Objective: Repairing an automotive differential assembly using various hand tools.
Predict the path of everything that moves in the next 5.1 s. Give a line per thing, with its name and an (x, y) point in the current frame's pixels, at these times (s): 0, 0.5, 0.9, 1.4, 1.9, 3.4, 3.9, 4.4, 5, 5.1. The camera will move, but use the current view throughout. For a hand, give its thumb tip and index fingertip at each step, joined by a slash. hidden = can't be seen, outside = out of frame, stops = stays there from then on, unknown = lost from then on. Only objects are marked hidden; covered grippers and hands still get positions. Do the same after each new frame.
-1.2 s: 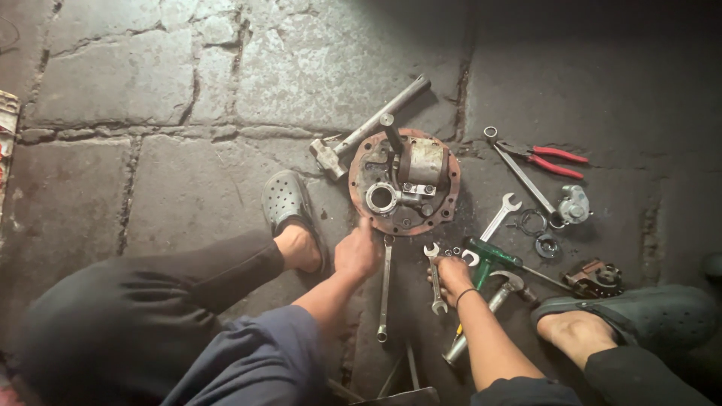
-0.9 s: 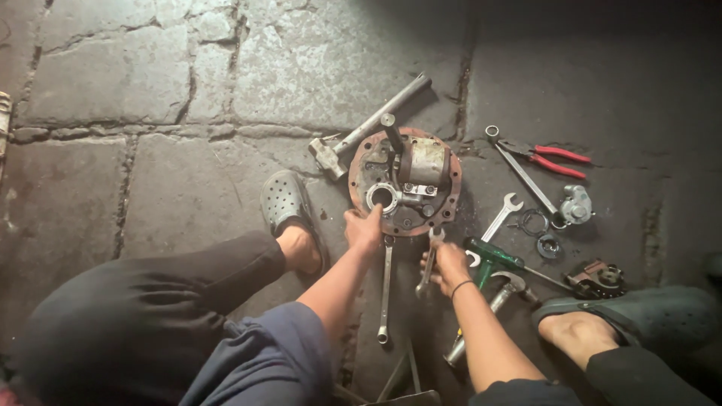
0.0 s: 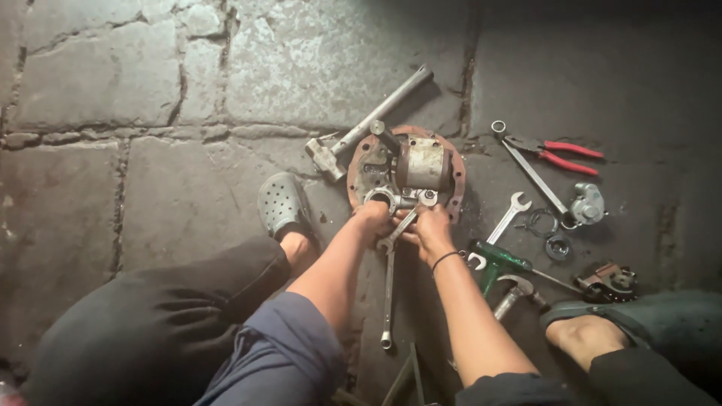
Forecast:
round differential assembly with rusty flange: (406, 180) (409, 180) (407, 181) (406, 174) (405, 176) (423, 185) (420, 197) (409, 211) stops
double open-ended wrench: (406, 222) (400, 218) (393, 222) (394, 206) (399, 208) (470, 327) (470, 359) (458, 368) stops
left hand: (392, 200)/(389, 219) (399, 205)/(404, 222) (410, 223)/(402, 232) (383, 214)/(353, 214) (383, 213)/(357, 210) (401, 219)/(382, 225) (400, 224)/(378, 235) (385, 234)/(354, 232) (373, 222)/(371, 237) (376, 223)/(372, 239)
right hand: (418, 205)/(417, 203) (423, 208)/(419, 205) (407, 211)/(409, 212) (404, 210)/(416, 204) (408, 217)/(420, 211) (447, 267)/(458, 265) (450, 263)/(458, 263) (448, 270)/(450, 261) stops

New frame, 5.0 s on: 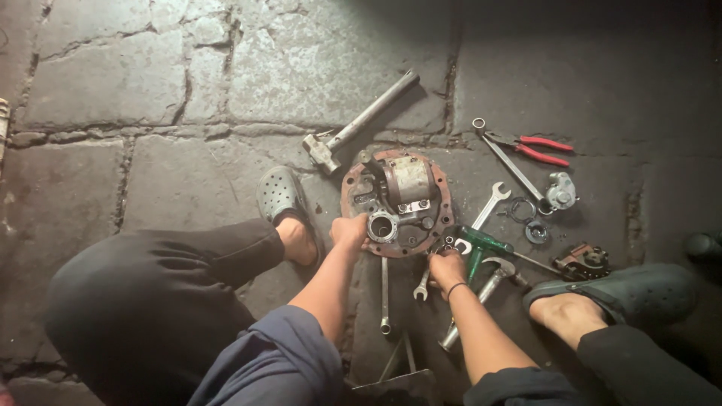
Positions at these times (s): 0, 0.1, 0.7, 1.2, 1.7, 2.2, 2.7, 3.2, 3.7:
double open-ended wrench: (429, 272) (428, 271) (424, 242) stops
left hand: (364, 212)/(362, 228) (366, 214)/(362, 230) (368, 214)/(363, 227) (368, 212)/(365, 224) (363, 229)/(383, 206) (347, 212)/(348, 205) (391, 235)/(374, 206) (403, 270)/(377, 212) (368, 238)/(364, 246)
right hand: (431, 256)/(433, 257) (431, 256)/(433, 256) (427, 247)/(431, 248) (405, 253)/(405, 240) (396, 263)/(394, 236) (408, 253)/(413, 230) (410, 255)/(420, 226) (409, 264)/(414, 212) (422, 255)/(440, 212)

